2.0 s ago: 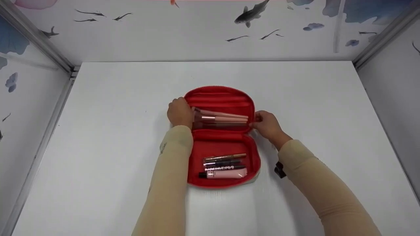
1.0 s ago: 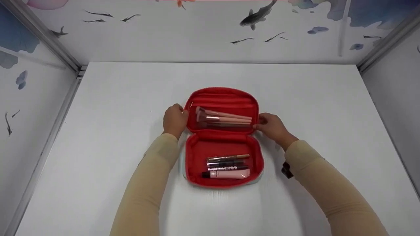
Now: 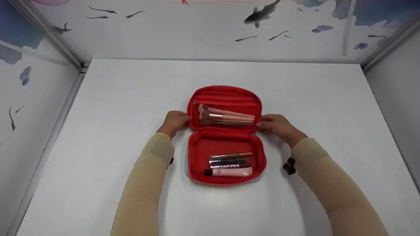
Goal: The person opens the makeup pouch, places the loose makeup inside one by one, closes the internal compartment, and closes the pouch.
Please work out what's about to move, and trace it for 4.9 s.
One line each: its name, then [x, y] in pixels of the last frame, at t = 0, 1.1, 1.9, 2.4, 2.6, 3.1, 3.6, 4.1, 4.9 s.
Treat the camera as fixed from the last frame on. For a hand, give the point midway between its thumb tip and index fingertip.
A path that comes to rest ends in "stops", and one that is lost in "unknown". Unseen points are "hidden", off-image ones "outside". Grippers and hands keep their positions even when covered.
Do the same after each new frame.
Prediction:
light blue makeup pouch with red lining and handle: [226, 136] [226, 134] [226, 134] [226, 139] [227, 140] [228, 145] [227, 150] stops
left hand: [194, 118] [192, 116] [191, 115] [190, 120] [189, 119] [188, 124] [189, 135] [191, 144] [191, 150]
right hand: [259, 123] [260, 121] [263, 120] [263, 122] [263, 122] [267, 126] [266, 135] [265, 140] [266, 144]

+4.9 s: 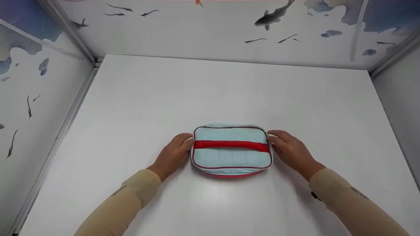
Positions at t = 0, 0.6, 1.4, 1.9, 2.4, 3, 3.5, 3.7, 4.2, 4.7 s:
left hand: [197, 146] [192, 144] [196, 126] [211, 118] [227, 119] [238, 123] [242, 126] [242, 126] [246, 127] [244, 130]
right hand: [271, 143] [275, 143] [274, 140] [270, 131] [265, 131] [264, 130] stops

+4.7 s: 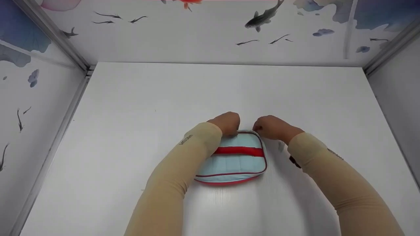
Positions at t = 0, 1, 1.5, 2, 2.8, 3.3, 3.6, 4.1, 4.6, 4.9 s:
light blue makeup pouch with red lining and handle: [229, 157] [220, 150] [215, 149] [219, 150] [227, 157] [227, 157] [227, 158] [227, 158] [233, 158] [233, 153]
left hand: [239, 134] [218, 126] [208, 123] [205, 127] [211, 120] [234, 114] [239, 118] [238, 121] [231, 120] [220, 119]

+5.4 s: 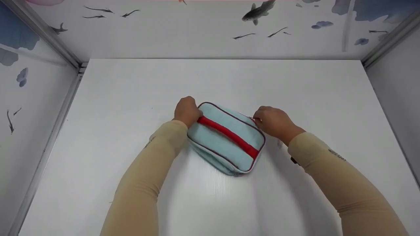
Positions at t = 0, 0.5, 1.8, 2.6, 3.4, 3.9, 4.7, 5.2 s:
left hand: [201, 112] [191, 120] [217, 112] [247, 116] [247, 120] [228, 108] [210, 110] [210, 116]
right hand: [256, 122] [267, 125] [264, 127] [264, 126] [264, 124] [266, 125] [256, 123] [255, 121]

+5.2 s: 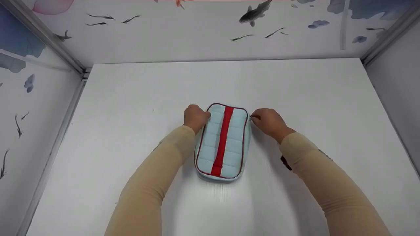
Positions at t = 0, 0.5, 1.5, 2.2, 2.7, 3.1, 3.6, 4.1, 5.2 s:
light blue makeup pouch with red lining and handle: [222, 142] [223, 142] [223, 142] [225, 143] [230, 140] stops
left hand: [210, 116] [208, 119] [206, 139] [209, 147] [217, 153] [222, 153] [196, 136] [193, 113] [207, 114]
right hand: [254, 120] [254, 122] [248, 147] [249, 138] [249, 127] [247, 124] [261, 124] [272, 140] [265, 159]

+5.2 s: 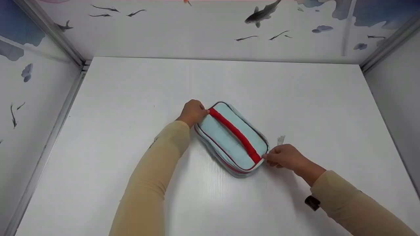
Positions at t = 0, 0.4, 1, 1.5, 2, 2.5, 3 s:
left hand: [209, 113] [211, 111] [201, 121] [198, 132] [198, 130] [198, 129] [192, 124]
right hand: [266, 159] [266, 158] [268, 145] [267, 131] [267, 127] [267, 127] [272, 125]

